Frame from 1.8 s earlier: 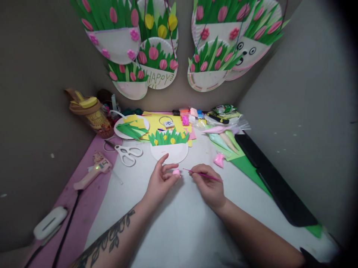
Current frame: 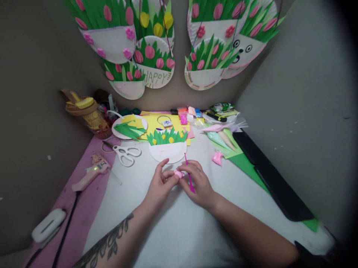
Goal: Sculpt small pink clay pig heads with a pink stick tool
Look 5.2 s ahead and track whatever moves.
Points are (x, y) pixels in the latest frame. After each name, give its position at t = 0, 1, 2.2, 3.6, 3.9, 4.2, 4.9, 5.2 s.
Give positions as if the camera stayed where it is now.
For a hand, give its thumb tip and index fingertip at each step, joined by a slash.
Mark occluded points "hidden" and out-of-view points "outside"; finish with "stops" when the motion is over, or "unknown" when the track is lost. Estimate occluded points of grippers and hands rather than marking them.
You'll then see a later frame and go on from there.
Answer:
left hand: (179, 174)/(169, 161) (179, 174)/(168, 160) (181, 176)/(165, 157) (178, 178)/(167, 156) stops

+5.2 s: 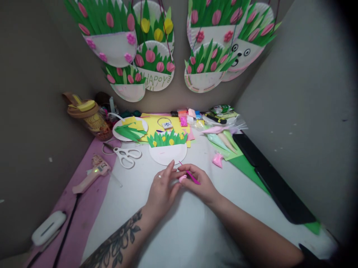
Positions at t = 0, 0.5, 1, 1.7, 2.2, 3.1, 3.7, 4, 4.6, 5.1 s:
left hand: (179, 183)/(174, 161) (179, 183)/(173, 160) (178, 181)/(169, 159) (180, 174)/(171, 162) (177, 173)/(173, 165) (178, 174)/(178, 166) stops

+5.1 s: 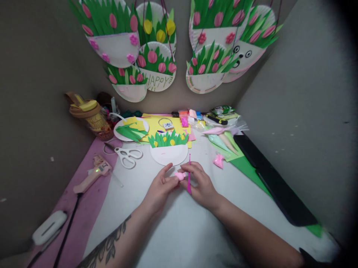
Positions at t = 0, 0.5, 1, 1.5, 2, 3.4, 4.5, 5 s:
pink stick sculpting tool: (189, 175) (189, 174) (189, 175) (201, 175) (197, 182) stops
right hand: (182, 179)/(180, 168) (182, 181)/(180, 166) (182, 180)/(180, 167) (195, 176)/(188, 165) (191, 182)/(185, 180) stops

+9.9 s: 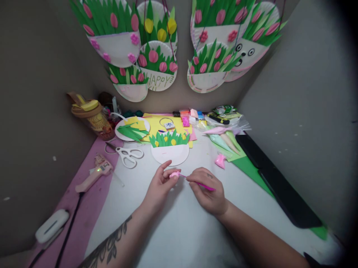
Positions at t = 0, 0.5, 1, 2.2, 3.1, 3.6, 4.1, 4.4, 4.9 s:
small pink clay pig head: (175, 175) (175, 175) (174, 175) (185, 180) (183, 180) (178, 175) (182, 180) stops
pink stick sculpting tool: (198, 182) (198, 182) (199, 182) (195, 178) (194, 178) (208, 174) (200, 181) stops
left hand: (179, 174)/(172, 162) (179, 174)/(172, 162) (178, 174)/(172, 162) (184, 183)/(174, 162) (183, 181)/(175, 163) (179, 176)/(169, 160) (183, 180)/(173, 162) stops
right hand: (192, 183)/(186, 180) (192, 183)/(186, 181) (193, 182)/(187, 181) (188, 183)/(188, 173) (187, 184)/(186, 174) (203, 175)/(197, 170) (195, 180)/(191, 179) stops

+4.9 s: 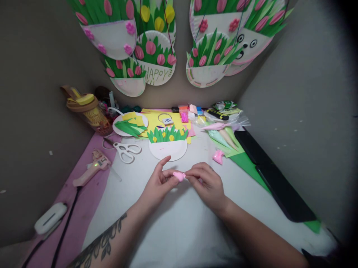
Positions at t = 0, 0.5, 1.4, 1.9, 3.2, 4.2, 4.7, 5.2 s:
left hand: (179, 175)/(171, 157) (180, 176)/(171, 157) (180, 175)/(170, 157) (180, 175)/(169, 156) (180, 175)/(169, 156) (179, 174)/(167, 155) (181, 174)/(169, 158) (172, 174)/(175, 171)
right hand: (189, 174)/(185, 175) (190, 174)/(185, 176) (188, 177)/(185, 176) (188, 176)/(186, 176) (189, 176)/(186, 177) (192, 174)/(189, 171) (180, 180)/(180, 169) (183, 182)/(182, 174)

